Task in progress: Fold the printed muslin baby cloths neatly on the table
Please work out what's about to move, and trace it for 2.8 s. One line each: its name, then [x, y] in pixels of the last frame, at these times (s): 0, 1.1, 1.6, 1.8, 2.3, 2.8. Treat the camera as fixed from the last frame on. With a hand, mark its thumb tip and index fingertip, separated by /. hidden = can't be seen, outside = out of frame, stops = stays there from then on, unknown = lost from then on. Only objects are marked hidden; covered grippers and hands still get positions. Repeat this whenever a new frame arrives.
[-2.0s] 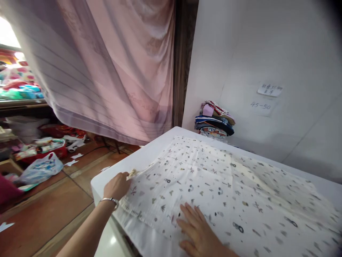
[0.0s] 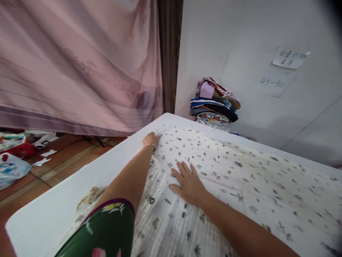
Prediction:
white printed muslin cloth: [227, 184] [231, 183] [228, 182] [230, 181] [229, 187] [257, 211]
left hand: [159, 136]/[155, 136] [159, 137]/[155, 138] [161, 132]/[156, 131] [157, 135]/[152, 133] [145, 156]/[140, 156] [142, 170]/[140, 161]
right hand: [171, 187]/[172, 170] [209, 194]/[208, 178] [190, 198]/[188, 177] [190, 197]/[189, 177] [188, 212]/[188, 188] outside

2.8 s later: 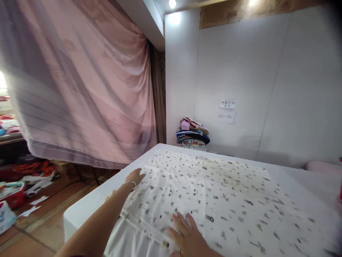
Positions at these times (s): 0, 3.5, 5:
white printed muslin cloth: [214, 191] [223, 194] [205, 194]
left hand: [144, 175]/[142, 171] [161, 189]/[159, 187] [118, 206]/[114, 207]
right hand: outside/[168, 227] outside/[270, 254] outside/[199, 250]

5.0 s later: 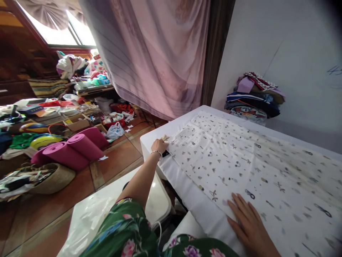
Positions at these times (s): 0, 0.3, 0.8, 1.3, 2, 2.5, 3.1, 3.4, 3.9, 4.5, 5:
white printed muslin cloth: [248, 168] [248, 166] [249, 166] [249, 166] [257, 168] [281, 187] [284, 189] [292, 189] [315, 205] [301, 203] [292, 200]
left hand: [167, 144]/[165, 144] [167, 144]/[165, 143] [166, 143]/[165, 141] [165, 139]/[164, 139] [163, 139]/[163, 140] [226, 122]/[221, 121] outside [304, 255]/[339, 256] [272, 228]/[288, 238] [278, 233]/[290, 242] [257, 220]/[264, 224]
right hand: [231, 221]/[227, 202] [231, 220]/[227, 202] [232, 219]/[228, 203] [233, 218]/[228, 203] [226, 211]/[222, 194] [269, 197]/[257, 185] outside outside outside outside outside

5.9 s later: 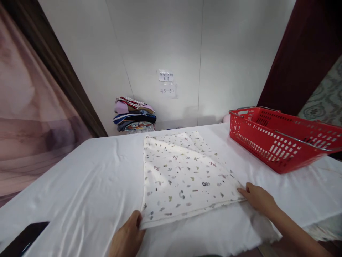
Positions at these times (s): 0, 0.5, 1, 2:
left hand: [138, 229]/[139, 228] [140, 232]/[141, 229] [140, 229]/[140, 232] [114, 221]/[118, 213]
right hand: [240, 188]/[247, 194] [242, 187]/[248, 192] [239, 186]/[246, 193] [231, 194]/[230, 196]

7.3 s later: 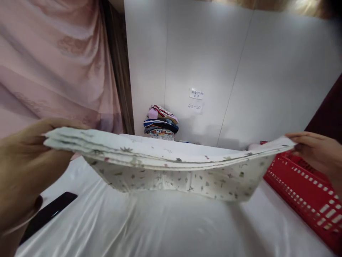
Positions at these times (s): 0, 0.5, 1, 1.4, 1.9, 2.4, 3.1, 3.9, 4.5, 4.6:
white printed muslin cloth: [174, 170] [186, 142] [182, 159] [179, 174] stops
right hand: [289, 137]/[286, 136] [260, 109]/[262, 106] [242, 179]/[242, 178] [246, 213]/[245, 210] [227, 217]/[223, 213] [202, 206]/[198, 206] [204, 199]/[199, 199] [202, 204]/[197, 204] stops

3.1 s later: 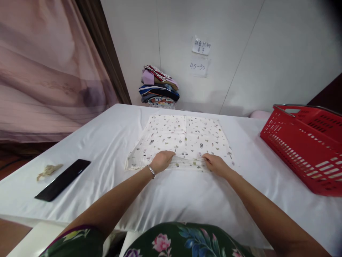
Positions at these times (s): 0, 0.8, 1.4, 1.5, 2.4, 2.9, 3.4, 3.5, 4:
left hand: [172, 157]/[175, 156] [177, 161]/[177, 161] [177, 160]/[177, 161] [177, 160]/[177, 162] [175, 165]/[179, 164] [174, 167]/[178, 167] [175, 167]/[178, 165] [175, 167]/[178, 166] [163, 166]/[169, 163]
right hand: [207, 160]/[202, 160] [205, 164]/[201, 164] [206, 164]/[201, 164] [206, 164]/[202, 164] [209, 167]/[204, 166] [210, 167]/[208, 170] [211, 169]/[208, 171] [211, 170]/[207, 170] [209, 172]/[204, 170]

